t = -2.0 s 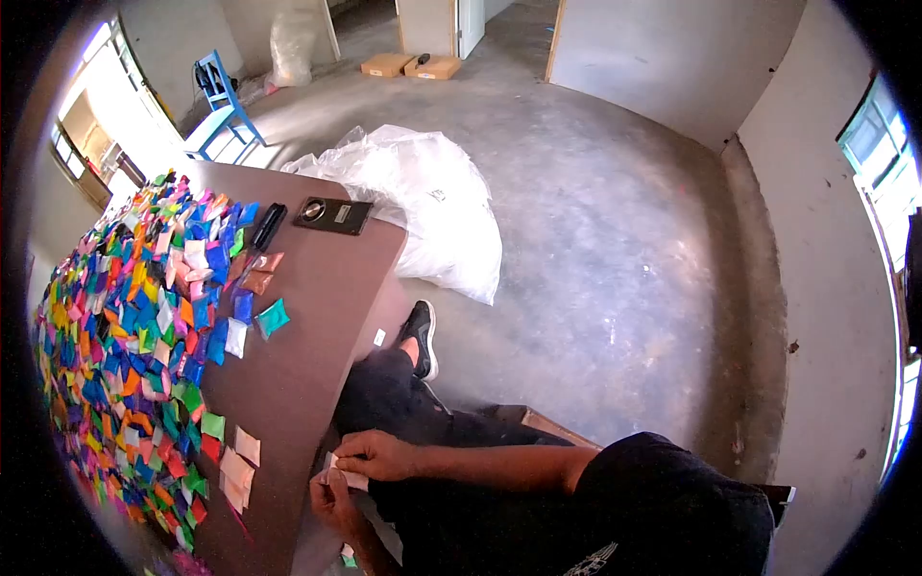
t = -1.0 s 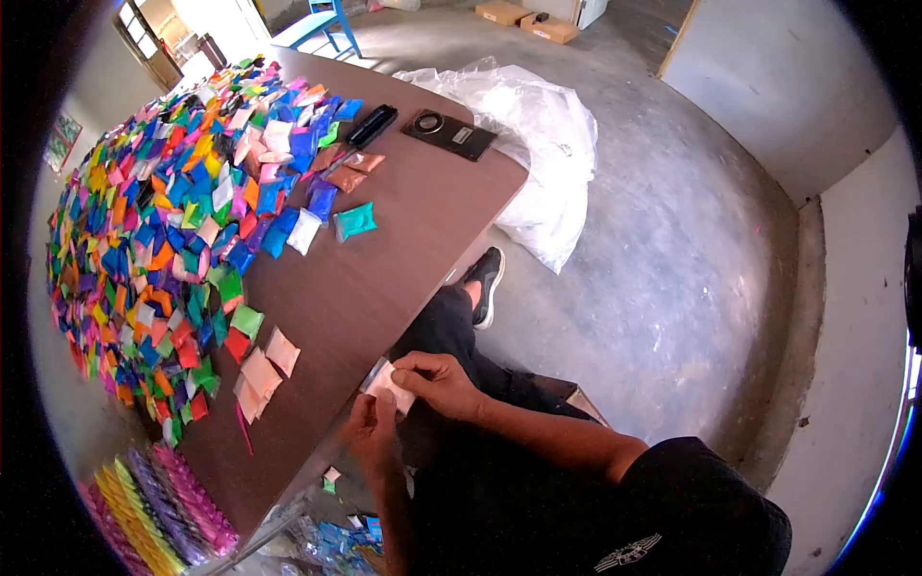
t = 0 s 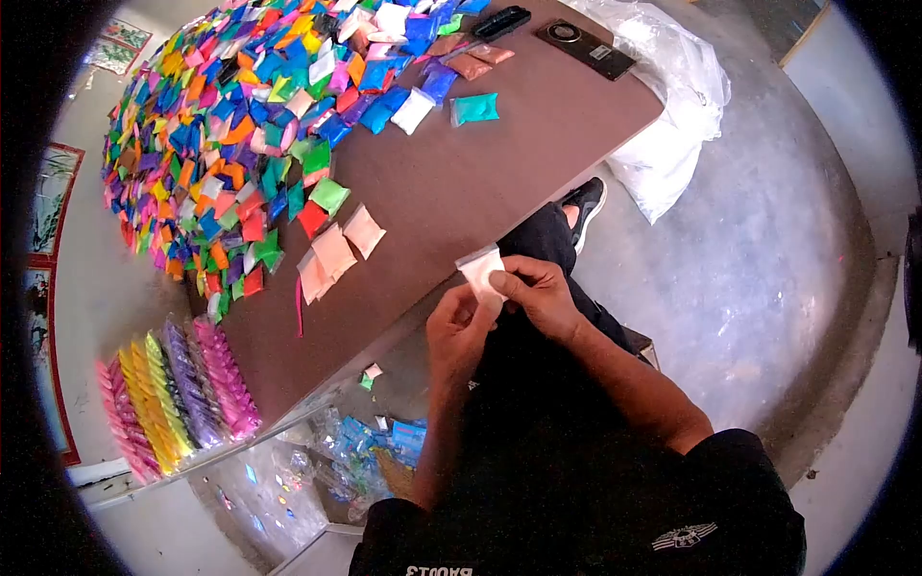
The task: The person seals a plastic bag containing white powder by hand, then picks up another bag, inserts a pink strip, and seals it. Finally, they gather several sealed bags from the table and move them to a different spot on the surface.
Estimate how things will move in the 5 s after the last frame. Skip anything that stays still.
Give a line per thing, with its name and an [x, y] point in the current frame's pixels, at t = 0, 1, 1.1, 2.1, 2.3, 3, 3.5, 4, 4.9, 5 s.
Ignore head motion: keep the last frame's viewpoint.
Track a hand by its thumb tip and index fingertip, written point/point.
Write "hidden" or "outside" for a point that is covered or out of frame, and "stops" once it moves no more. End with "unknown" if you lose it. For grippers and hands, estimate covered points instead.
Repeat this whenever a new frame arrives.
small plastic bag of pale pinkish-white material: [484, 276] [481, 291] [481, 293] [488, 299] [486, 301] [481, 304] [470, 300] [468, 284] [461, 282] [460, 280]
left hand: [488, 293]/[488, 289] [470, 293]/[471, 302] [468, 293]/[470, 305] [474, 291]/[476, 297] [478, 295]/[475, 309] [476, 307]/[476, 306] [473, 307]/[476, 298] [474, 300]/[476, 299] [466, 298]/[463, 298] [466, 298]/[456, 296]
right hand: [497, 279]/[487, 276] [491, 286]/[483, 284] [490, 287]/[482, 286] [493, 288]/[486, 287] [491, 289]/[485, 289] [490, 295]/[484, 293] [483, 298]/[478, 297] [485, 289]/[476, 285] [485, 296]/[477, 280] [482, 303]/[477, 280]

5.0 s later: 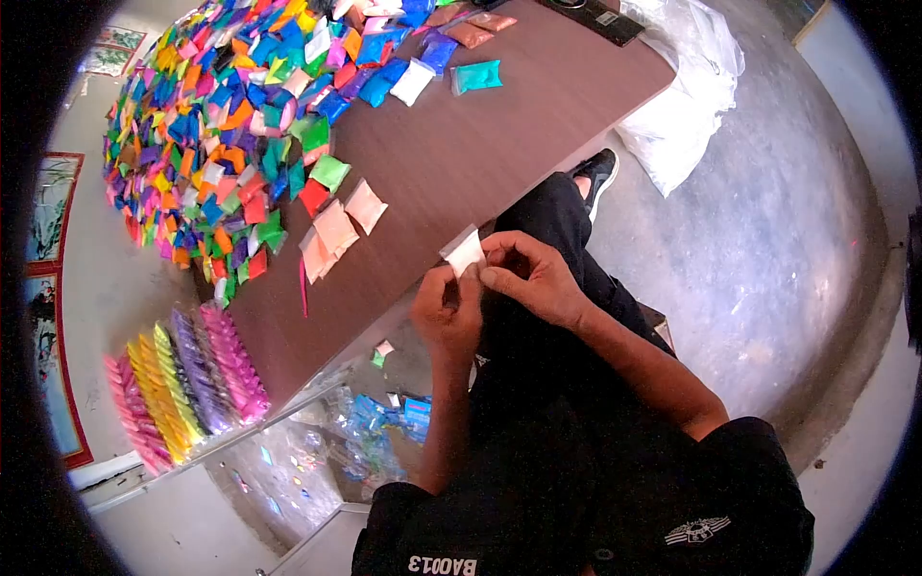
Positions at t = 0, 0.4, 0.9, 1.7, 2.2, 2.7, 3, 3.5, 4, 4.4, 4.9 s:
small plastic bag of pale pinkish-white material: [464, 253] [503, 257] [502, 264] [498, 282] [488, 269] [487, 260] [485, 255] [490, 253] [489, 267] [492, 278] [469, 225]
left hand: [471, 272]/[461, 269] [494, 279]/[480, 263] [493, 272]/[488, 263] [476, 269]/[480, 269] [479, 274]/[479, 275] [483, 273]/[483, 273] [484, 272]/[483, 267] [485, 273]/[482, 263] [479, 270]/[477, 270] [480, 277]/[479, 287] [452, 220]/[457, 221]
right hand: [487, 277]/[482, 252] [504, 257]/[489, 252] [505, 255]/[496, 253] [498, 263]/[494, 265] [496, 262]/[492, 262] [496, 261]/[494, 260] [495, 263]/[489, 254] [500, 262]/[493, 251] [497, 266]/[492, 264] [494, 267]/[494, 268] [477, 209]/[472, 213]

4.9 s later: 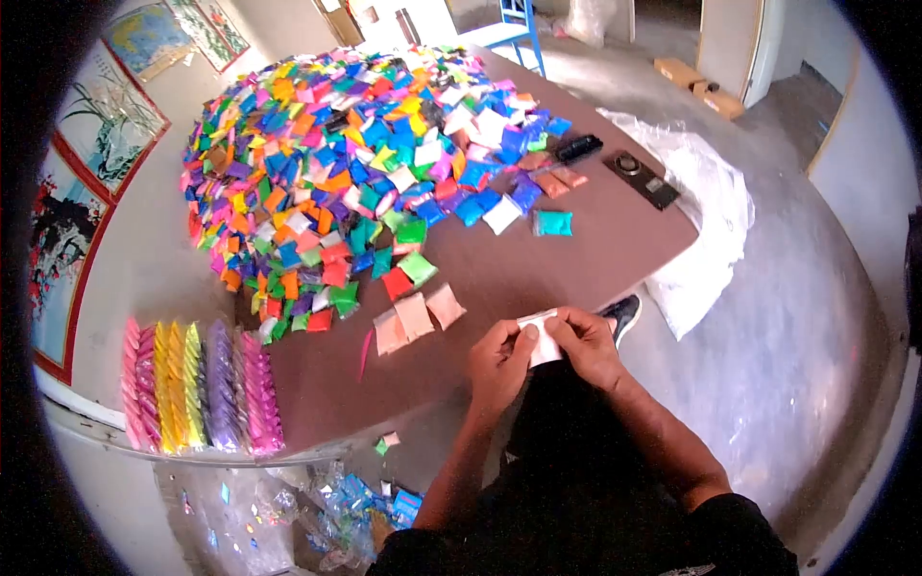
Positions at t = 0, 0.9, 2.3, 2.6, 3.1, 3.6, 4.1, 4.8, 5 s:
small plastic bag of pale pinkish-white material: [540, 337] [541, 253] [541, 253] [543, 255] [549, 245] [548, 238] [545, 244] [543, 255] [548, 248]
left hand: [532, 330]/[532, 333] [537, 246]/[536, 254] [532, 236]/[535, 249] [536, 240]/[538, 249] [550, 249]/[548, 256] [542, 245]/[545, 251] stops
right hand: [549, 326]/[542, 329] [548, 239]/[543, 247] [551, 239]/[544, 245] [552, 239]/[545, 245] [563, 231]/[555, 234] [554, 237]/[548, 238] [552, 239]/[547, 241] [549, 240]/[544, 246] [556, 236]/[549, 241]

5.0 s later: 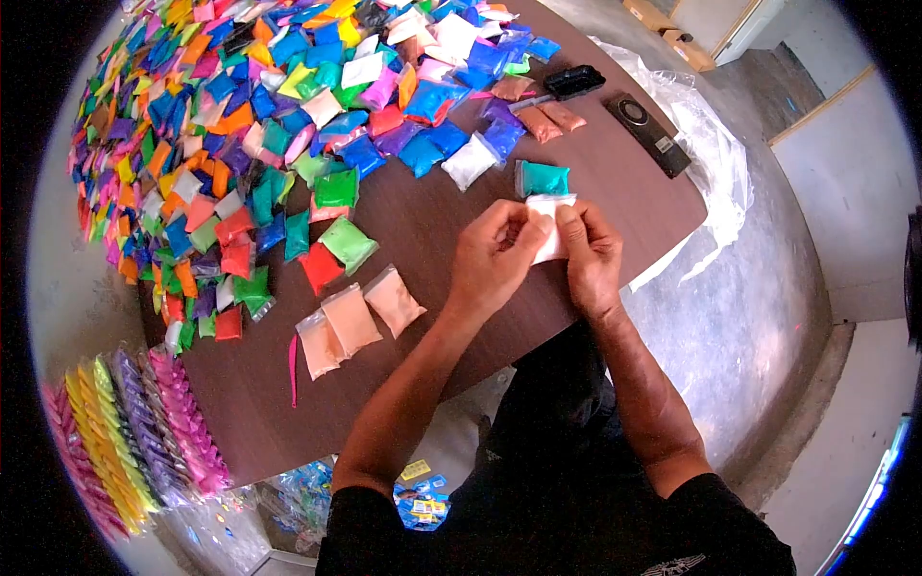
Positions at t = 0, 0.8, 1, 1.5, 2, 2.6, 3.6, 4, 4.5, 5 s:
small plastic bag of pale pinkish-white material: [550, 228] [561, 217] [551, 218] [546, 229] [544, 235] [549, 236] [543, 246] [521, 263] [516, 283] [516, 277]
left hand: [544, 221]/[539, 231] [541, 222]/[532, 211] [540, 223]/[533, 223] [535, 221]/[533, 221] [536, 218]/[536, 225] [550, 228]/[536, 234] [541, 249]/[539, 252] [513, 288]/[502, 286] [294, 381]/[285, 378] [279, 375]/[277, 377]
right hand: [564, 211]/[549, 214] [568, 217]/[553, 209] [557, 215]/[549, 203] [555, 218]/[547, 209] [553, 220]/[547, 214] [562, 214]/[551, 210] [554, 226]/[546, 219] [527, 246]/[521, 234] [521, 251]/[521, 227] [533, 272]/[532, 250]

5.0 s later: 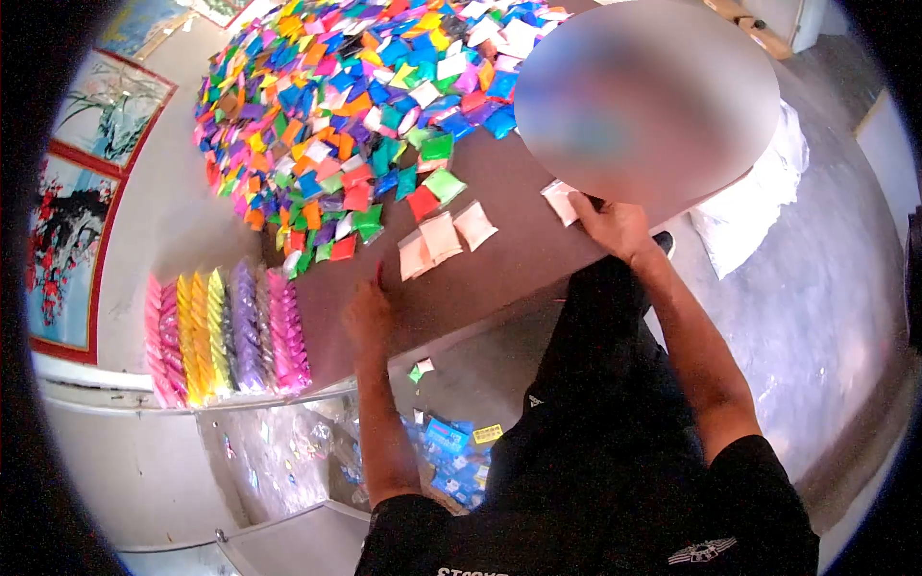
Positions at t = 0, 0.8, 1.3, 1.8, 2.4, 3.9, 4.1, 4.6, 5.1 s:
small plastic bag of pale pinkish-white material: [563, 202] [577, 216] [579, 214] [582, 215] [582, 215] [590, 207] stops
thin pink plastic tool: [379, 281] [540, 225] [547, 219] [556, 215] [563, 210] [567, 218] [559, 205] [565, 211] [572, 215]
left hand: [376, 286]/[375, 290] [538, 231]/[538, 220] [549, 219]/[542, 218] [557, 215]/[551, 216] [563, 205]/[557, 207] [568, 214]/[561, 218] [560, 205]/[555, 210] [566, 210]/[557, 218] [571, 211]/[563, 217]
right hand: [576, 196]/[575, 181] [579, 242]/[579, 216] [580, 240]/[582, 218] [584, 236]/[583, 216] [579, 239]/[581, 218] [589, 226]/[593, 208] stops

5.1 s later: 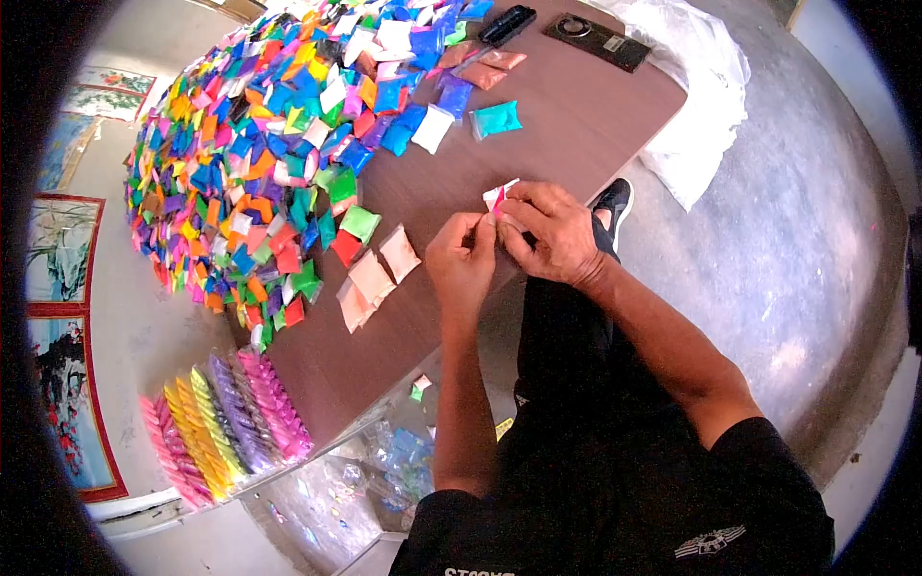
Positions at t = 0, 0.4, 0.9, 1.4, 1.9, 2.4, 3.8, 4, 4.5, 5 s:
small plastic bag of pale pinkish-white material: [503, 203] [503, 204] [503, 205] [505, 204] [507, 205] [505, 205] [508, 187] [510, 182] [504, 185] [503, 182]
thin pink plastic tool: [494, 213] [480, 202] [483, 201] [489, 200] [497, 198] [501, 201] [487, 188] [495, 189] [482, 186] [490, 199]
left hand: [487, 216]/[481, 223] [476, 205]/[471, 213] [481, 203]/[476, 210] [487, 203]/[482, 210] [495, 202]/[490, 206] [493, 202]/[489, 209] [480, 193]/[479, 204] [487, 194]/[484, 204] [482, 189]/[479, 199] [490, 205]/[484, 213]
right hand: [510, 225]/[509, 208] [514, 226]/[510, 208] [521, 228]/[514, 209] [526, 227]/[515, 212] [524, 227]/[513, 208] [524, 228]/[515, 208] [516, 207]/[516, 186] [518, 198]/[519, 182] stops

